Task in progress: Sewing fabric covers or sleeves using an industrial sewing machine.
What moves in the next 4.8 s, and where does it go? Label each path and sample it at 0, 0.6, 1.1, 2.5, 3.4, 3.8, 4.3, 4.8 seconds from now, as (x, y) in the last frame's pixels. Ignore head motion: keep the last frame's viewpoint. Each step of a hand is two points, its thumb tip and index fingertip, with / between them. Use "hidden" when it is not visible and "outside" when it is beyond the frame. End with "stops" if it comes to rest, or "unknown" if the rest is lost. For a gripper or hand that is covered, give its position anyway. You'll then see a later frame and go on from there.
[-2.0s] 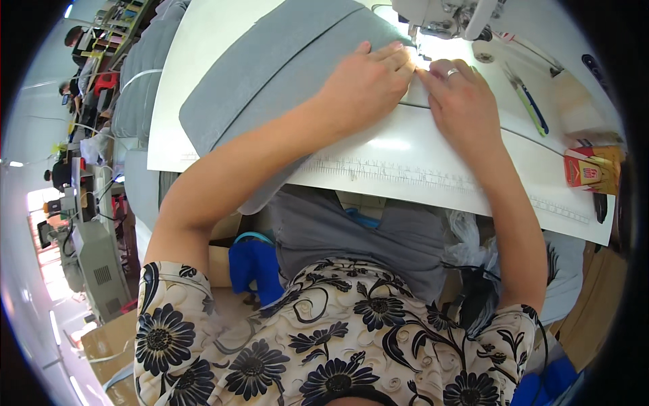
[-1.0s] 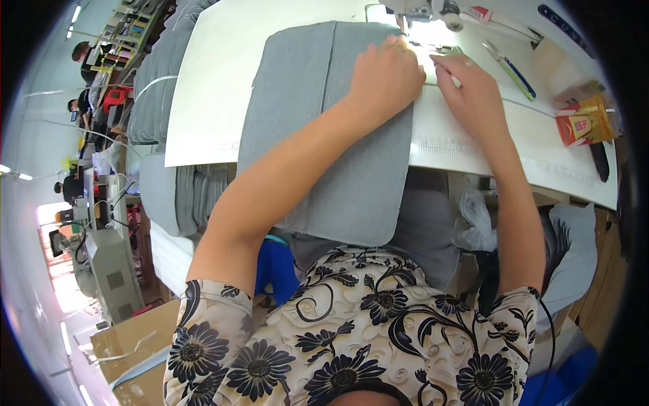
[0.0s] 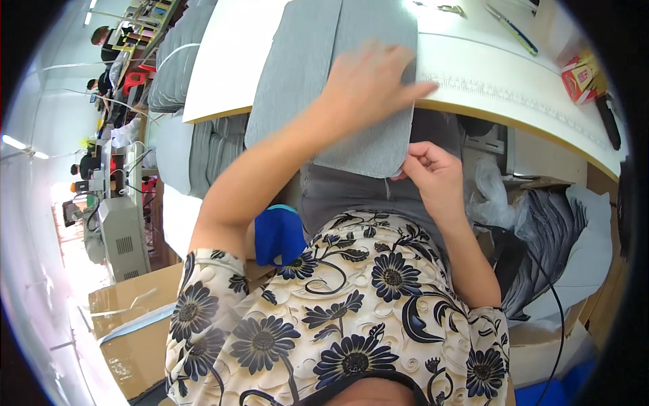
gray padded fabric cover: (335, 66) (330, 76) (327, 73) (336, 83) (346, 78) (338, 86) (332, 91) (335, 74)
left hand: (420, 85)/(406, 60) (402, 30)/(393, 16) (401, 47)/(394, 31) (388, 179)/(396, 171) (400, 140)/(407, 128) (410, 55)/(409, 39) (409, 64)/(410, 49) (410, 45)/(408, 35)
right hand: (403, 157)/(394, 153) (421, 58)/(413, 48) (426, 78)/(415, 62) (403, 158)/(399, 153) (432, 184)/(425, 162) (421, 194)/(416, 179) (420, 216)/(417, 202) (419, 185)/(415, 172)

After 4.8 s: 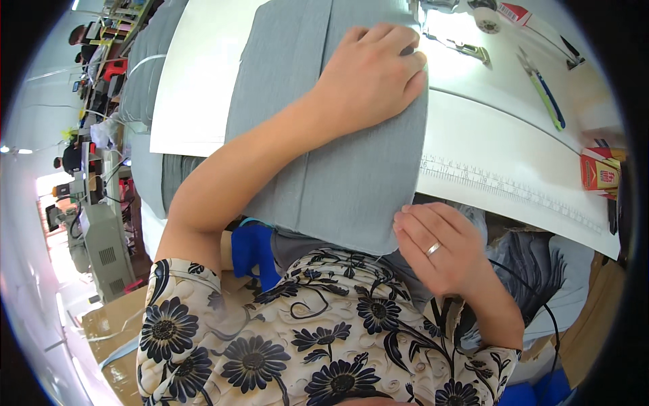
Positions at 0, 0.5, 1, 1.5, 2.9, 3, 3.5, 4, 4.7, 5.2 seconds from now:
gray padded fabric cover: (330, 107) (334, 81) (332, 57) (331, 20) (320, 21) (310, 23) (314, 43) (300, 57) (211, 93) (309, 88)
left hand: (420, 75)/(420, 62) (427, 113)/(427, 88) (416, 126)/(422, 101) (425, 61)/(415, 48) (398, 50)/(413, 39) (399, 57)/(420, 47) (420, 65)/(425, 43) (426, 65)/(425, 56) (210, 147)/(217, 144) (244, 156)/(283, 149)
right hand: (410, 238)/(408, 227) (426, 211)/(423, 193) (433, 183)/(427, 154) (435, 95)/(434, 88) (470, 75)/(454, 57) (463, 75)/(445, 56) (470, 70)/(457, 58) (462, 72)/(450, 63) (464, 63)/(445, 41) (410, 95)/(400, 64)

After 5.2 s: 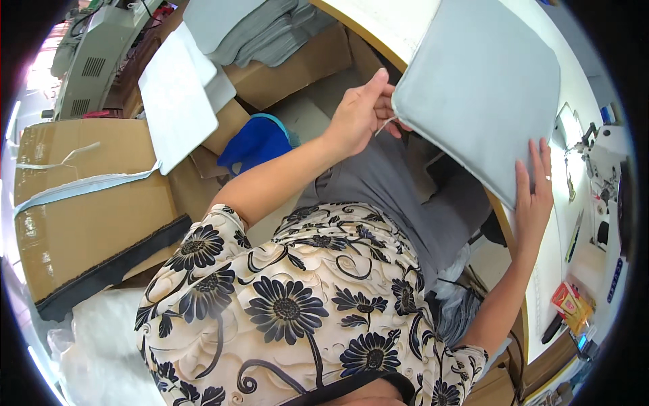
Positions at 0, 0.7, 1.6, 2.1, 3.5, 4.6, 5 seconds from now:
gray padded fabric cover: (482, 91) (482, 94) (442, 71) (463, 110) (445, 110) (478, 94) (497, 81)
left hand: (376, 71)/(409, 99) (417, 139)/(414, 153) (334, 61)/(340, 52) (325, 69)/(336, 58) (494, 159)/(509, 145) (538, 146)/(545, 137) (553, 139)/(546, 126)
right hand: (522, 164)/(531, 142) (551, 176)/(554, 166) (443, 189)/(462, 171) (550, 160)/(554, 147) (469, 183)/(457, 172) (528, 187)/(529, 174) (541, 181)/(543, 166)

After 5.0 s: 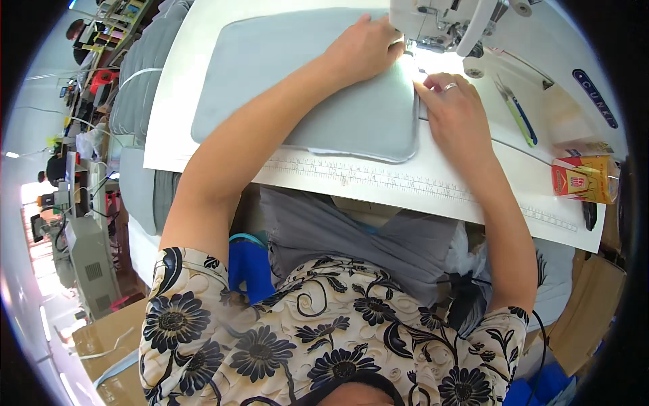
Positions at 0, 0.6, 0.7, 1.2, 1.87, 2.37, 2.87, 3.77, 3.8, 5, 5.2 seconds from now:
gray padded fabric cover: (309, 79) (313, 87) (315, 84) (327, 82) (319, 65) (314, 43) (276, 56) (290, 116) (290, 114) (305, 167) (308, 157)
left hand: (404, 51)/(391, 48) (404, 95)/(405, 76) (406, 97)/(408, 79) (419, 92)/(419, 78) (410, 84)/(412, 69) (403, 70)/(402, 58) (298, 65)/(295, 74) (317, 91)/(289, 88) (318, 90)/(291, 85) (381, 122)/(382, 99) (389, 114)/(391, 93)
right hand: (431, 100)/(419, 86) (436, 107)/(426, 91) (437, 105)/(425, 86) (441, 104)/(436, 93) (436, 118)/(429, 109) (432, 114)/(424, 103) (442, 109)/(436, 103) (432, 120)/(414, 112) (433, 120)/(415, 112) (422, 131)/(411, 121) (424, 133)/(406, 125)

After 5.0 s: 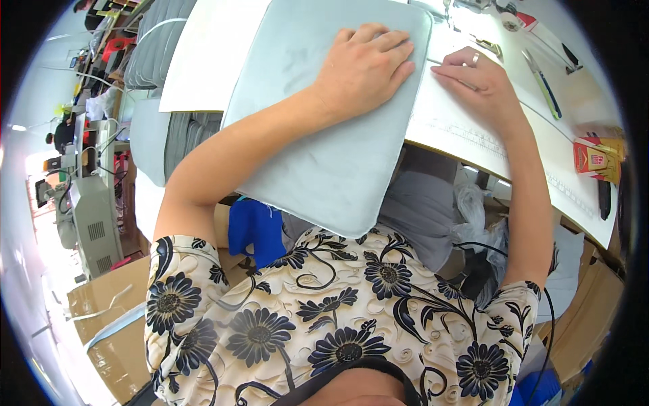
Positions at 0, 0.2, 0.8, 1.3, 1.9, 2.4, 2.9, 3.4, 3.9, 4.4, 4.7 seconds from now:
gray padded fabric cover: (330, 107) (334, 95) (317, 89) (315, 88) (322, 95) (321, 95) (324, 100) (331, 101) (332, 97) (343, 78) (346, 83)
left hand: (408, 68)/(410, 48) (417, 59)/(419, 42) (401, 73)/(392, 66) (408, 71)/(391, 63) (400, 67)/(389, 75) (408, 72)/(390, 74) (405, 75)/(384, 83) (413, 70)/(409, 60) (414, 55)/(422, 39) (442, 42)/(438, 28) (431, 59)/(432, 42)
right hand: (448, 81)/(437, 71) (450, 84)/(433, 74) (434, 61)/(427, 55) (418, 66)/(412, 75) (415, 71)/(415, 79) (418, 70)/(417, 82) (413, 79)/(423, 83) (432, 62)/(439, 71) (442, 74)/(430, 62) (460, 66)/(447, 48) (459, 55)/(448, 42)

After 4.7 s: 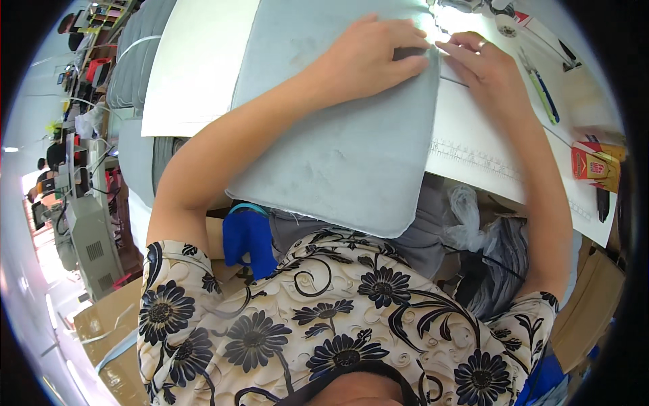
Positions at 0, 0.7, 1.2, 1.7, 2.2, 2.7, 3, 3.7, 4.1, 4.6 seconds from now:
gray padded fabric cover: (337, 96) (332, 99) (338, 102) (342, 79) (338, 78) (339, 57) (340, 54) (340, 18) (342, 12) (302, 65)
left hand: (425, 66)/(425, 48) (427, 89)/(432, 68) (435, 86)/(431, 62) (434, 62)/(431, 43) (426, 62)/(423, 35) (433, 45)/(428, 27) (426, 42)/(423, 28) (429, 45)/(423, 23) (424, 36)/(409, 20) (288, 152)/(305, 108)
right hand: (453, 60)/(441, 46) (462, 67)/(449, 51) (469, 76)/(447, 55) (472, 65)/(454, 46) (461, 74)/(445, 57) (463, 62)/(447, 44) (460, 62)/(440, 47) (458, 66)/(441, 52) (466, 68)/(446, 52) (471, 87)/(447, 68)

